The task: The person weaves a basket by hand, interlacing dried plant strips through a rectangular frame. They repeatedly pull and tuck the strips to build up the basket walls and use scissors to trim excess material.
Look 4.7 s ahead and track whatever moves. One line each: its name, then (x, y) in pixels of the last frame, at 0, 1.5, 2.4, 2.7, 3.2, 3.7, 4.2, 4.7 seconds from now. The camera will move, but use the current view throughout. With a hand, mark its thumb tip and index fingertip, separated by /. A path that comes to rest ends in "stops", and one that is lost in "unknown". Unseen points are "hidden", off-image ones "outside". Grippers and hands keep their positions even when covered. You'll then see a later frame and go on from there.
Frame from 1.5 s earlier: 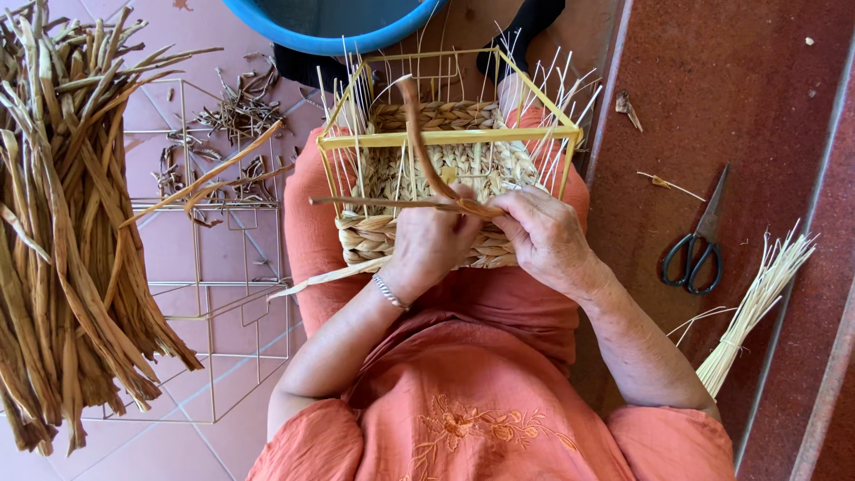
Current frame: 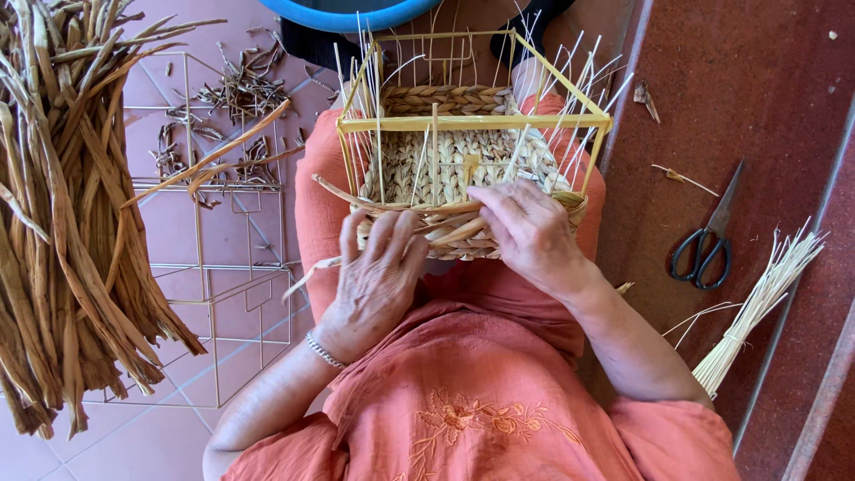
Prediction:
woven basket with yellow rectangular frame: (468, 158) (477, 153) (505, 156) (505, 156) (497, 153) (504, 158) (508, 149) (502, 148)
black-handled scissors: (708, 235) (708, 235) (735, 245) (716, 235) (700, 228) (679, 279) (637, 279) (626, 266)
left hand: (416, 260)/(425, 234) (429, 230)/(424, 193) (254, 176)/(254, 174) (267, 229)/(271, 236) (497, 250)/(521, 223) (522, 242)/(539, 222) (520, 240)/(533, 232) (517, 240)/(530, 234)
right hand: (480, 211)/(477, 191) (564, 202)/(570, 185) (712, 250)/(727, 246) (696, 250)/(726, 247) (669, 247)/(707, 241) (630, 294)/(683, 255) (606, 297)/(620, 260) (590, 275)/(605, 241)

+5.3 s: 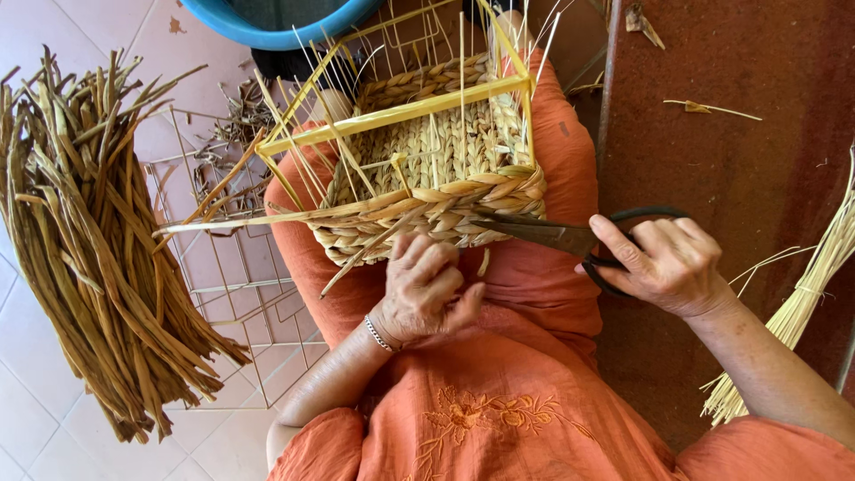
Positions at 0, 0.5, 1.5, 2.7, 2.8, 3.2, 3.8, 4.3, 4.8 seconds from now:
woven basket with yellow rectangular frame: (414, 147) (421, 152) (423, 153) (385, 148) (366, 149) (386, 147) (383, 140) (396, 147) (409, 168)
black-handled scissors: (588, 240) (571, 228) (738, 193) (645, 180) stops
left hand: (476, 266)/(461, 276) (451, 228)/(450, 214) (346, 225)/(321, 190) (366, 288)/(355, 273) (376, 283)/(372, 261) (391, 184)/(381, 169) (375, 225)/(376, 205) (359, 217)/(350, 202) (214, 286)/(200, 277)
right hand: (585, 257)/(593, 215) (581, 242)/(575, 207) (721, 219)/(751, 204) (397, 205)/(390, 193) (400, 201)/(395, 188) (405, 208)/(382, 180) (395, 197)/(379, 168) (397, 187)/(402, 189) (415, 187)/(416, 178)

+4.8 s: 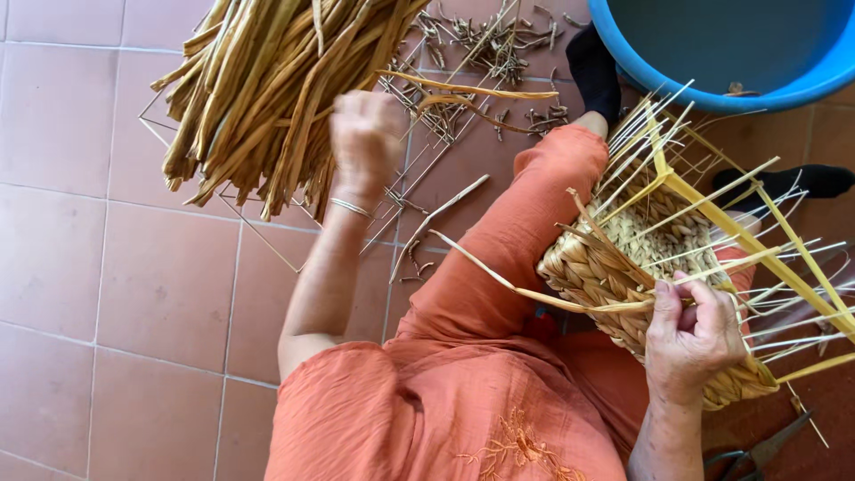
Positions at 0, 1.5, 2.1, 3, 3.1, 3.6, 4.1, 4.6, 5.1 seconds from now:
woven basket with yellow rectangular frame: (675, 267) (759, 278) (751, 271) (749, 276) (740, 274) (757, 278) (763, 280) (768, 278) (750, 283)
long dried plant strip: hidden (552, 197) (554, 174) (550, 184) (540, 184) (537, 195) (520, 190) (528, 170) (663, 138)
left hand: (384, 117)/(389, 100) (656, 279)/(672, 271) (672, 295)/(682, 282) (632, 293)/(677, 274) (647, 277)/(690, 248) (651, 301)/(663, 288) (603, 270)/(626, 255) (616, 252)/(639, 242) (660, 239)/(664, 224)
right hand: (662, 284)/(678, 284) (689, 307)/(725, 292) (681, 301)/(699, 309) (687, 293)/(695, 283) (684, 295)/(693, 286) (673, 284)/(677, 272) (669, 267)/(690, 262) (661, 285)/(675, 264) (671, 282)/(686, 269)

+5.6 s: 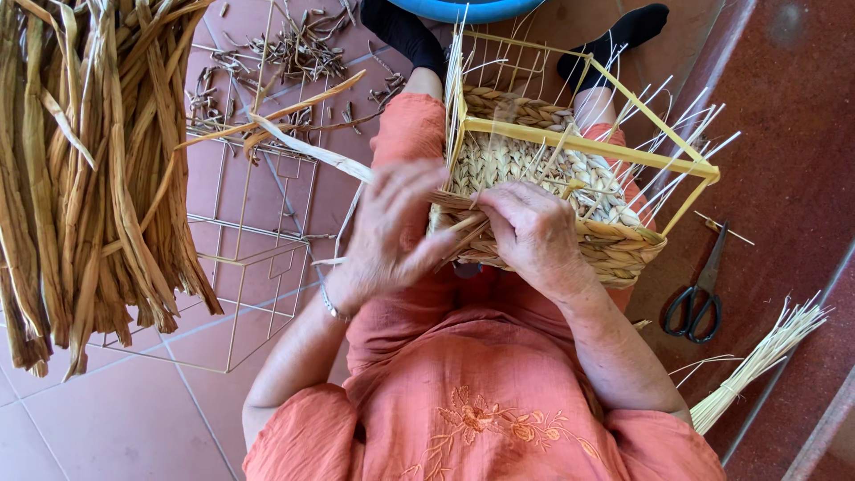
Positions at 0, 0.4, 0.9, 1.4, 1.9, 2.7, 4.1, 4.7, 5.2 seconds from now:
woven basket with yellow rectangular frame: (554, 174) (551, 173) (552, 171) (542, 176) (544, 171) (542, 170) (544, 169) (565, 150) (587, 116)
long dried plant strip: (354, 168) (327, 195) (333, 171) (303, 224) (313, 216) (331, 234) (352, 255) (342, 221) (339, 192)
left hand: (445, 228)/(445, 187) (418, 202)/(411, 192) (417, 217)/(422, 196) (425, 206)/(433, 186) (437, 186)/(452, 153) (393, 152)/(402, 167) (300, 154)/(316, 149) (421, 234)/(417, 210) (462, 161)/(416, 116)
right hand: (482, 205)/(478, 194) (479, 189)/(493, 189) (462, 219)/(455, 192) (464, 190)/(470, 177) (422, 216)/(446, 195) (624, 216)/(653, 198) (647, 225)/(673, 215) (677, 181)/(682, 154) (737, 147)/(705, 110)

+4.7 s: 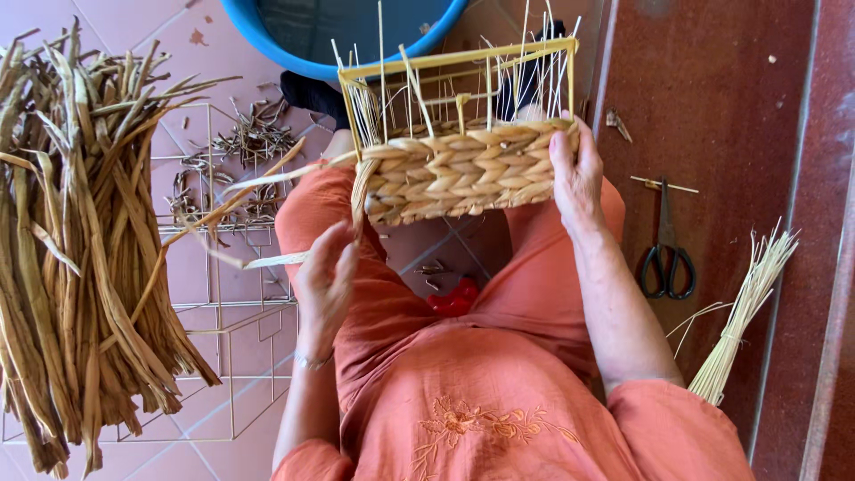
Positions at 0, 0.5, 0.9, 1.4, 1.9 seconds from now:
woven basket with yellow rectangular frame: (464, 144) (452, 106) (454, 98) (438, 104) (379, 127)
long dried plant strip: (291, 258) (266, 225) (278, 216) hidden hidden
left hand: (354, 246)/(345, 227) (364, 173)/(316, 150) (378, 162)/(365, 143) (329, 138)/(330, 136) (283, 167)/(281, 166)
right hand: (560, 134)/(562, 114) (583, 86)/(564, 75) (562, 114)/(550, 91) (540, 122)/(529, 112) (493, 168)/(485, 158)

